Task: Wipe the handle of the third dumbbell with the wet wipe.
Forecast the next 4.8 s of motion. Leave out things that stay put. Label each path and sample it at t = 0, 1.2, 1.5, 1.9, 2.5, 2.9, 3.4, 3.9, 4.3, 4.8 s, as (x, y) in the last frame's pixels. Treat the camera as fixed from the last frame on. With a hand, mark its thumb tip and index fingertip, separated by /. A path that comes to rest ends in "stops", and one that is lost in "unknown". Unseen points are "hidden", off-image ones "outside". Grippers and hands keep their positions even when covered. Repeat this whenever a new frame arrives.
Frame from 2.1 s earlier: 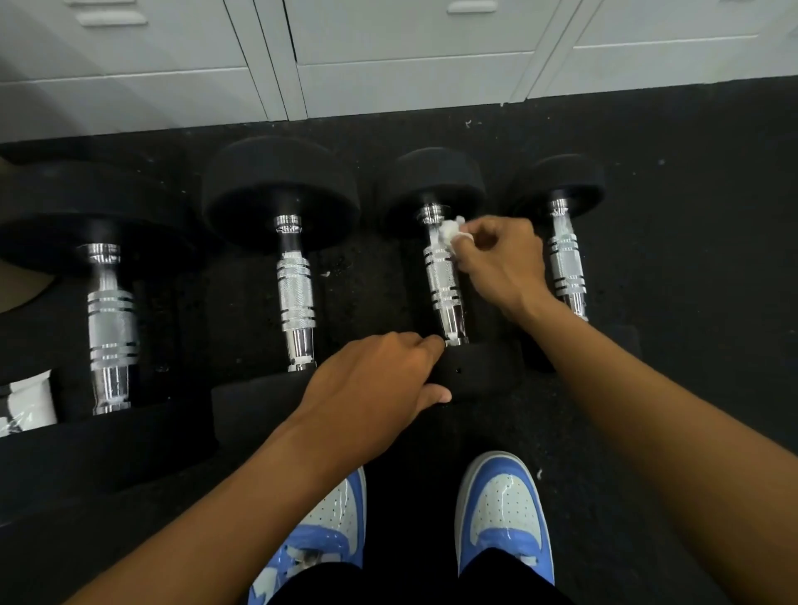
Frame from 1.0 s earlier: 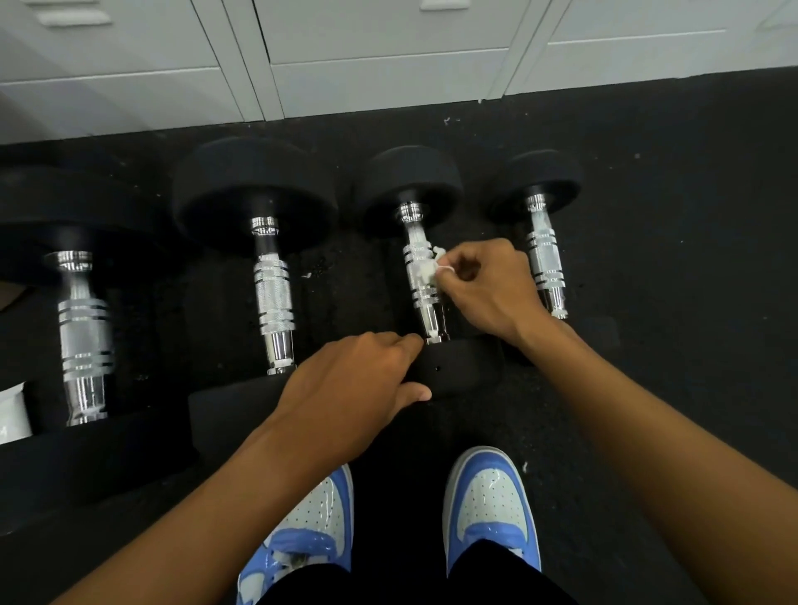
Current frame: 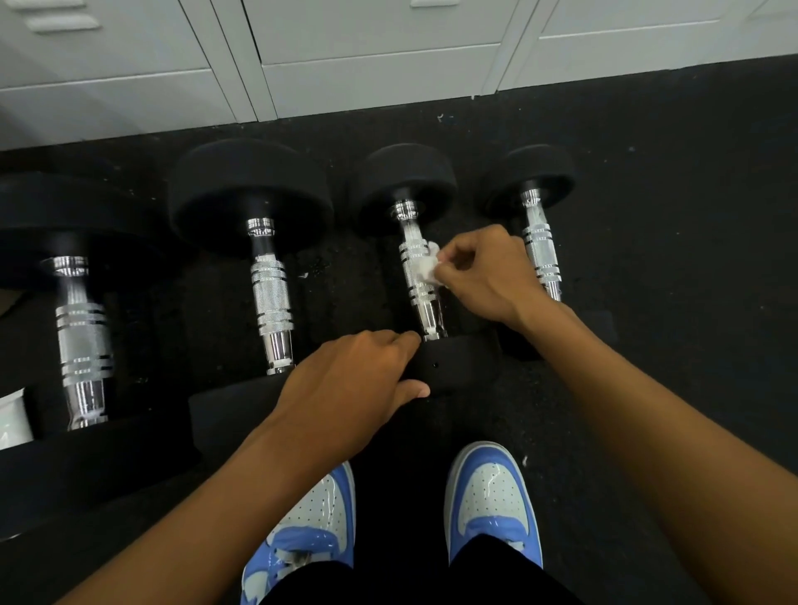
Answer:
crumpled white wet wipe: (428, 266) (430, 309) (446, 323) (445, 319) (422, 239) (414, 247) (432, 245) (433, 243) (435, 263) (429, 253)
right hand: (433, 267)/(433, 272) (434, 310)/(439, 313) (447, 322)/(445, 322) (454, 325)/(441, 318) (420, 250)/(407, 237) (420, 256)/(399, 243) (423, 242)/(416, 236) (434, 250)/(412, 232) (433, 260)/(409, 254) (430, 258)/(404, 249)

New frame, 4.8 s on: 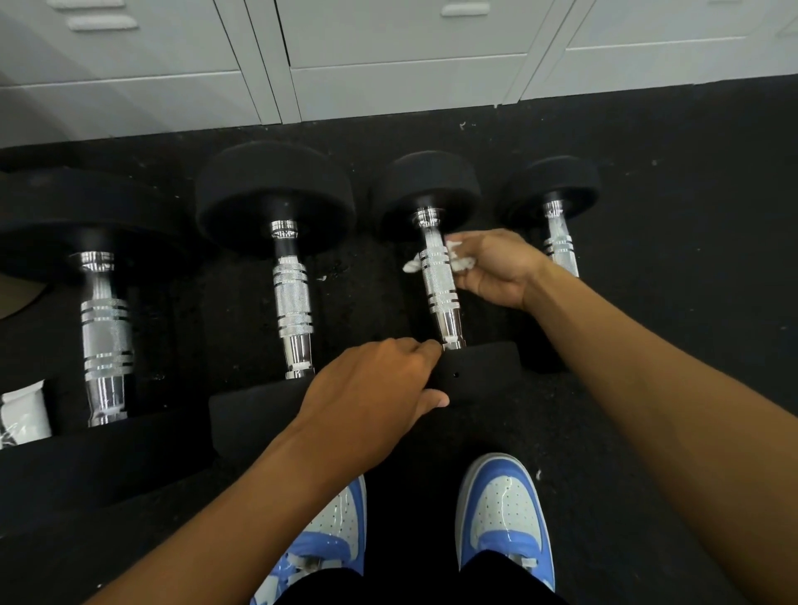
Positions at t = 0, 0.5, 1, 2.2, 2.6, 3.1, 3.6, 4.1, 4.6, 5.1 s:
crumpled white wet wipe: (449, 261) (453, 286) (457, 296) (468, 325) (470, 328) (477, 307) (441, 305) (463, 311) (457, 272) (425, 257)
right hand: (450, 266)/(424, 256) (449, 289)/(424, 285) (453, 296)/(429, 293) (459, 324)/(438, 326) (461, 330)/(445, 335) (475, 303)/(455, 304) (450, 298)/(427, 299) (461, 307)/(441, 309) (457, 271)/(432, 268) (434, 269)/(408, 263)

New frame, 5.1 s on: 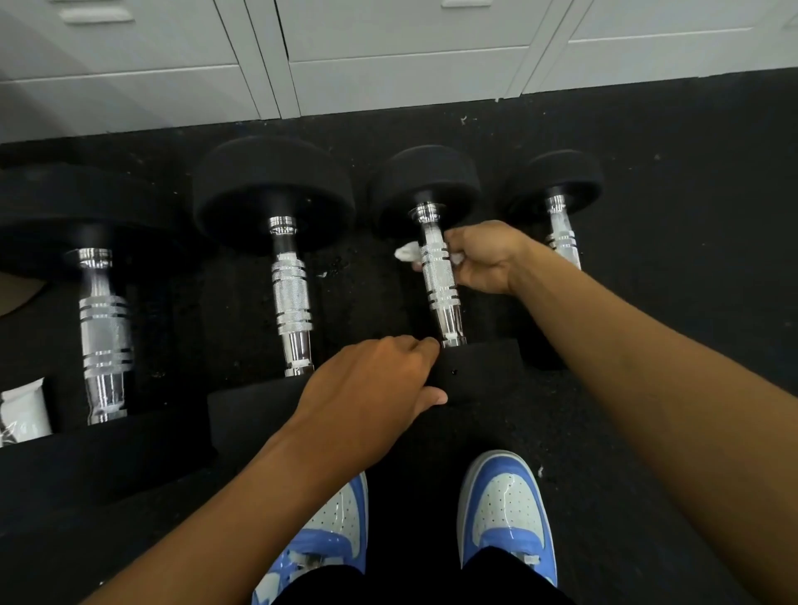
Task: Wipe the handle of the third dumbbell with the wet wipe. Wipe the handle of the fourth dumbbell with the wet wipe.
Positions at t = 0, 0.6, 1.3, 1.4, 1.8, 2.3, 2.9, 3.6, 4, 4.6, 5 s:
crumpled white wet wipe: (426, 253) (433, 237) (647, 239) (747, 227) outside (786, 181) (563, 213) (559, 209) (555, 218) (542, 234) (558, 239)
left hand: (462, 376)/(452, 327) (464, 374)/(456, 317) (567, 412)/(558, 349) (652, 425)/(647, 341) outside (694, 345)/(689, 288) (595, 356)/(579, 325) (604, 348)/(577, 317) stops
right hand: (436, 265)/(409, 259) (452, 248)/(416, 232) (686, 238)/(651, 220) (789, 223)/(754, 202) outside outside (570, 226)/(569, 219) (579, 209)/(566, 209) (572, 214)/(559, 216) (558, 238)/(546, 231) (566, 238)/(552, 224)

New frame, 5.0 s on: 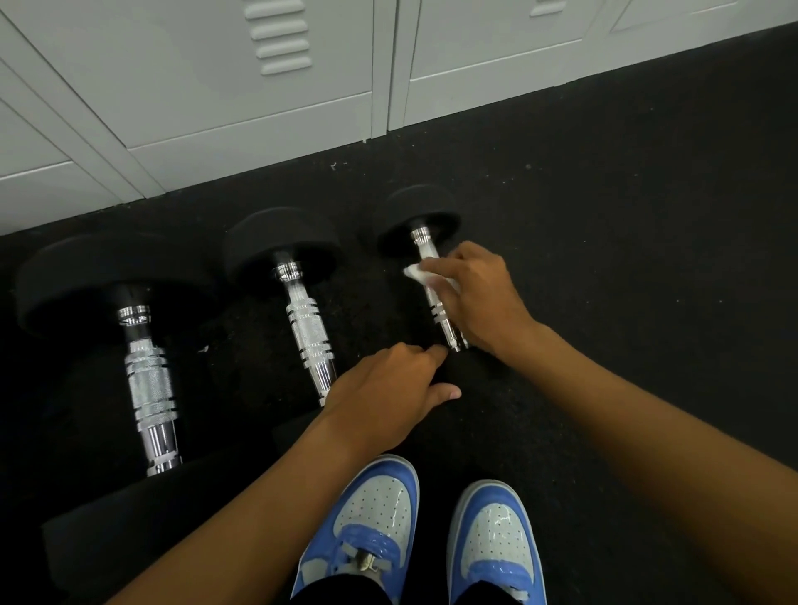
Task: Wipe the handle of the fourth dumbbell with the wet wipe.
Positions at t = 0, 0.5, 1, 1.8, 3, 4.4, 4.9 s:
crumpled white wet wipe: (420, 273) (425, 258) (422, 277) (434, 294) (436, 312) (433, 324) (443, 327)
right hand: (424, 272)/(414, 259) (438, 252)/(428, 246) (423, 280)/(416, 268) (426, 297)/(418, 286) (435, 321)/(435, 315) (431, 322)/(432, 317) (446, 341)/(451, 334)

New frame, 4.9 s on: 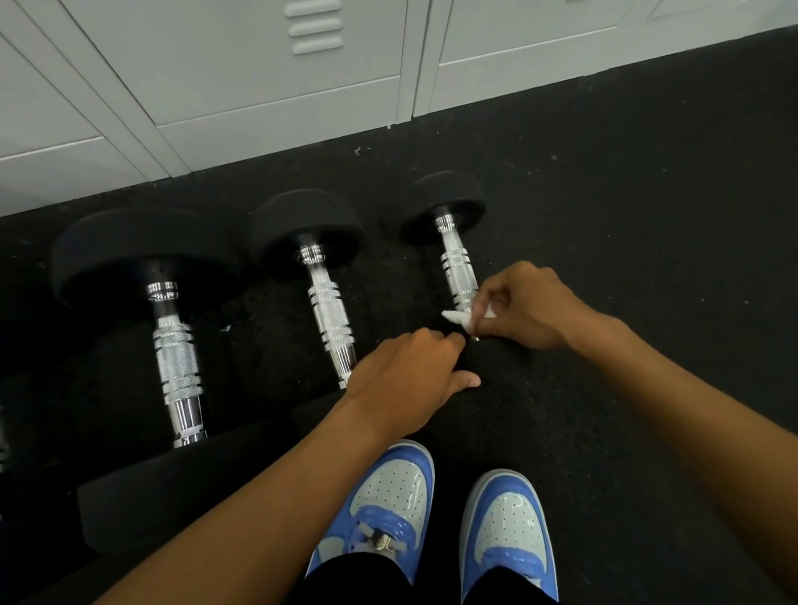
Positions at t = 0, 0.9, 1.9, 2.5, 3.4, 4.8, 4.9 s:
crumpled white wet wipe: (465, 316) (453, 270) (449, 251) (437, 257) (454, 232) (463, 255) (454, 247)
right hand: (468, 330)/(473, 323) (445, 276)/(448, 266) (450, 249)/(448, 236) (441, 252)/(439, 251) (467, 224)/(460, 230) (477, 246)/(468, 258) (473, 236)/(461, 233)

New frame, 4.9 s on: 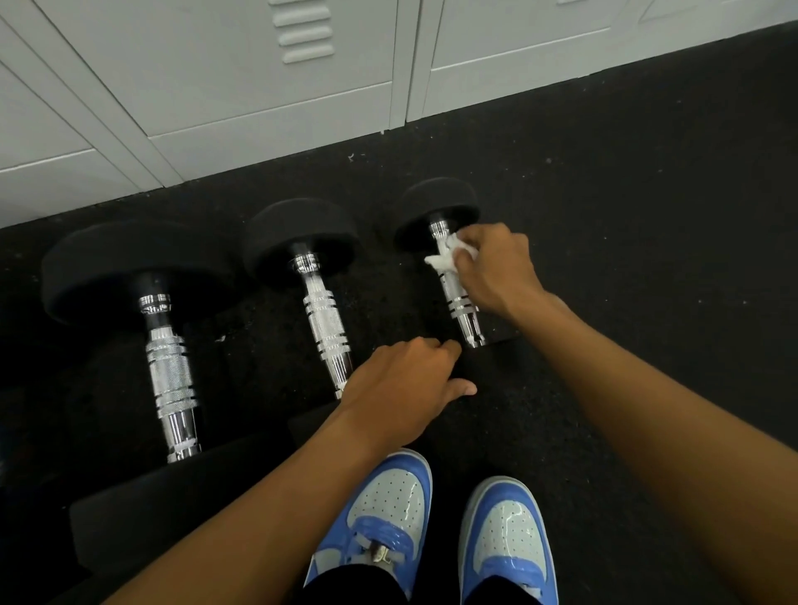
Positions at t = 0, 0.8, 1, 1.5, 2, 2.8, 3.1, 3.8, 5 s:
crumpled white wet wipe: (449, 253) (462, 289) (463, 279) (465, 298) (474, 318) (482, 325) (481, 317) (468, 325) (484, 309)
right hand: (467, 241)/(456, 238) (481, 280)/(464, 291) (477, 267)/(465, 283) (478, 281)/(468, 284) (488, 312)/(473, 319) (488, 324)/(478, 322) (483, 310)/(475, 315) (483, 341)/(464, 341) (478, 311)/(459, 310)

